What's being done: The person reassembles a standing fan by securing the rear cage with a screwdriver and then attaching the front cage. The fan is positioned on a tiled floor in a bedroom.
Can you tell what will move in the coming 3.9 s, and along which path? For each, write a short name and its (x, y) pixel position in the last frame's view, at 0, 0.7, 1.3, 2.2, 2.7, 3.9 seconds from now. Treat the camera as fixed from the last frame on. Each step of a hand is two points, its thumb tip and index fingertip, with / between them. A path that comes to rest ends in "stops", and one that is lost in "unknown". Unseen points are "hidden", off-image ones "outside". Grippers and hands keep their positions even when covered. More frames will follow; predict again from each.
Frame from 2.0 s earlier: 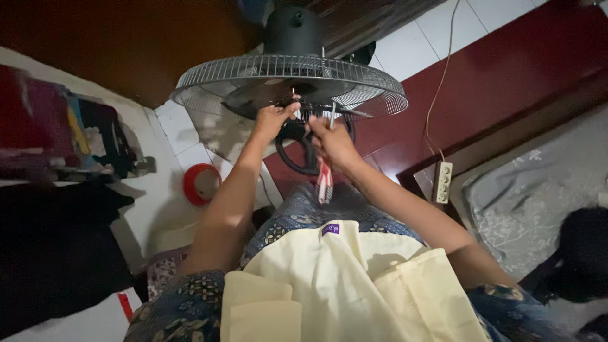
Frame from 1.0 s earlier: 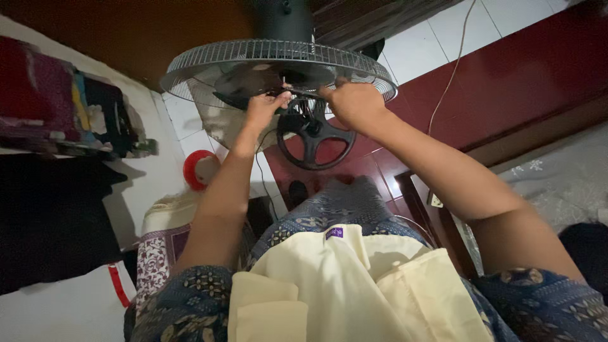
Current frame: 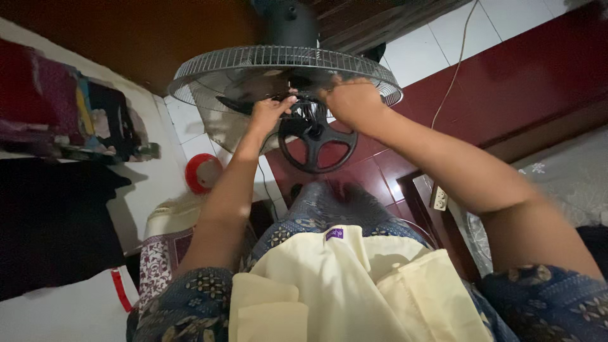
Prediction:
left hand: (293, 99)/(294, 94) (296, 103)/(290, 112) (292, 104)/(289, 108) (289, 104)/(291, 107) (289, 103)/(288, 101) (286, 106)/(290, 108)
right hand: (335, 101)/(323, 93) (306, 104)/(300, 98) (306, 102)/(297, 97) (311, 97)/(296, 91) (307, 100)/(294, 97) (314, 101)/(297, 91)

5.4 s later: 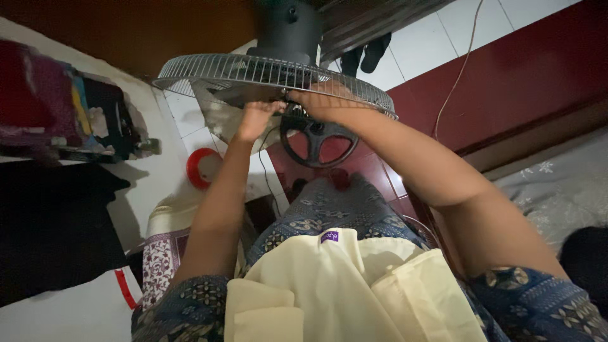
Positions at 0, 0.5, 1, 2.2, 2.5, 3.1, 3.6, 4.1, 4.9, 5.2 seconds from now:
right hand: (297, 99)/(295, 97) (299, 84)/(315, 88) (294, 85)/(313, 98) (296, 84)/(309, 92) (293, 85)/(309, 94) (297, 91)/(309, 95) (297, 88)/(307, 92) (302, 93)/(305, 91) (308, 99)/(310, 95) (300, 92)/(314, 93)

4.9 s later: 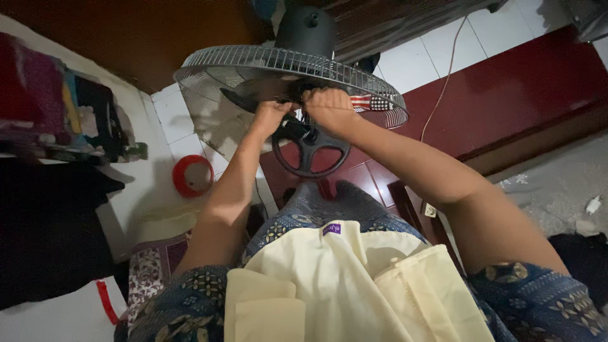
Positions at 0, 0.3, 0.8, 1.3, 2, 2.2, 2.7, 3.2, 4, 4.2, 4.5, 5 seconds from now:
screwdriver with flag-patterned handle: (342, 101) (342, 103) (341, 97) (343, 96) (340, 97) (342, 98) (345, 98) (345, 99) (354, 105) stops
left hand: (290, 106)/(293, 108) (287, 104)/(293, 108) (298, 108)/(288, 105) (298, 104)/(292, 103) (297, 101)/(295, 106) (291, 104)/(291, 108) (299, 97)/(300, 97) (298, 102)/(297, 98) (301, 108)/(297, 113) (302, 108)/(295, 112) (299, 110)/(305, 107) (302, 109)/(294, 117)
right hand: (313, 105)/(315, 101) (307, 97)/(319, 100) (309, 91)/(316, 97) (308, 93)/(316, 95) (303, 91)/(307, 88) (301, 83)/(310, 87) (329, 103)/(326, 90) (340, 105)/(332, 93) (342, 102)/(346, 97) (351, 102)/(348, 91) (346, 114)/(325, 95) (342, 118)/(333, 102)

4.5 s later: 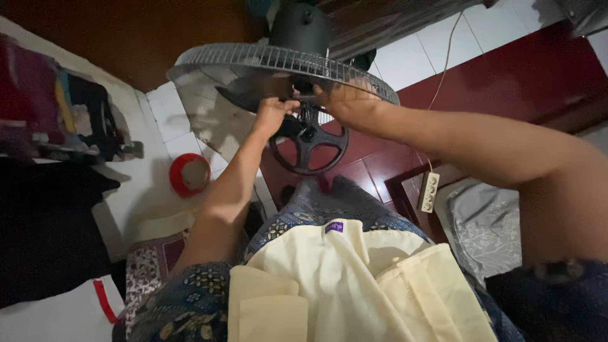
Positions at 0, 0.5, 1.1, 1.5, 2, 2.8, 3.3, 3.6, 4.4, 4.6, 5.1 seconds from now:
screwdriver with flag-patterned handle: (344, 99) (345, 101) (352, 108) (351, 121) (350, 132) (381, 62) (379, 67) (368, 128) (356, 101) stops
black fan blade: (289, 96) (288, 97) (292, 100) (299, 100) (301, 92) (307, 93) (302, 92) (295, 94) stops
left hand: (293, 104)/(299, 102) (297, 104)/(288, 111) (293, 103)/(295, 107) (300, 109)/(302, 106) (300, 97)/(300, 87) (308, 97)/(306, 91) (306, 96)/(305, 92) (294, 98)/(296, 102) (292, 99)/(293, 89) stops
right hand: (338, 106)/(318, 87) (335, 111)/(326, 95) (338, 108)/(346, 105) (344, 122)/(340, 105) (345, 135)/(350, 130) (376, 65)/(364, 42) (370, 67)/(363, 40) (356, 124)/(353, 112) (346, 103)/(336, 89) (350, 104)/(339, 95) (351, 102)/(339, 95)

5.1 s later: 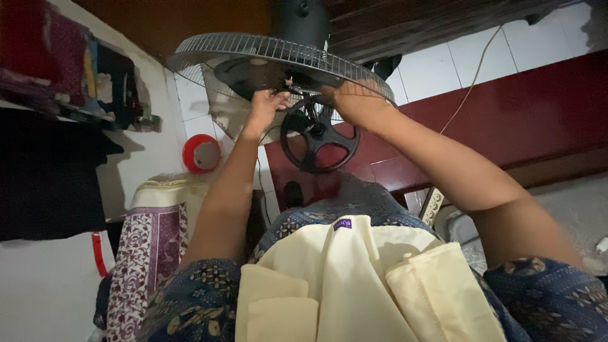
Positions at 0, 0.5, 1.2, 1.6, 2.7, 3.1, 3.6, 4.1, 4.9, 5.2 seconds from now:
screwdriver with flag-patterned handle: (340, 98) (340, 96) (337, 95) (331, 95) (338, 89) (338, 93) (340, 91) (339, 95) (339, 99) (367, 116)
black fan blade: (285, 88) (285, 88) (286, 87) (286, 88) (290, 87) (289, 88) (289, 88) (291, 90) (290, 90) (315, 108)
left hand: (286, 93)/(290, 83) (285, 93)/(289, 83) (285, 92)/(290, 85) (286, 95)/(289, 88) (288, 94)/(292, 97) (288, 94)/(290, 95) (292, 95)/(293, 91) (293, 98)/(291, 100) (293, 96)/(289, 98) (321, 136)/(312, 128)
right hand: (332, 97)/(322, 89) (331, 95)/(321, 87) (328, 93)/(320, 81) (316, 95)/(320, 90) (331, 92)/(328, 83) (328, 96)/(338, 98) (332, 95)/(336, 90) (330, 101)/(335, 101) (321, 100)/(329, 89) (354, 118)/(352, 104)

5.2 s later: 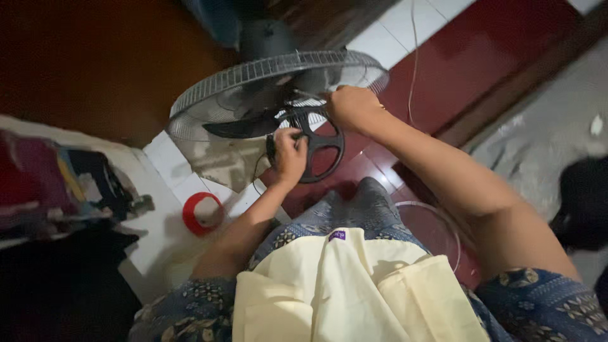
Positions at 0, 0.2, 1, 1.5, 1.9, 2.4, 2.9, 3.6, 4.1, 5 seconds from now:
screwdriver with flag-patterned handle: (340, 102) (364, 119) (474, 220) (433, 242) (428, 242) (418, 238) (433, 251) (492, 244) (528, 222) (481, 110)
round wire front fan cage: (420, 242) (420, 242) (420, 242) (420, 242) (444, 242) (456, 248) (470, 258) (457, 255) (500, 245) (405, 176)
left hand: (304, 137)/(293, 132) (344, 150)/(345, 142) (447, 214)/(449, 211) (422, 222)/(436, 215) (419, 212)/(427, 206) (442, 223)/(449, 217) (444, 219)/(451, 215) (469, 208)/(493, 204) (459, 209)/(455, 190) (316, 156)/(314, 159)
right hand: (330, 107)/(322, 96) (349, 120)/(353, 108) (471, 213)/(471, 215) (433, 236)/(432, 240) (430, 237)/(425, 240) (415, 233)/(417, 233) (436, 240)/(438, 240) (484, 244)/(481, 240) (514, 237)/(504, 215) (461, 140)/(442, 125)

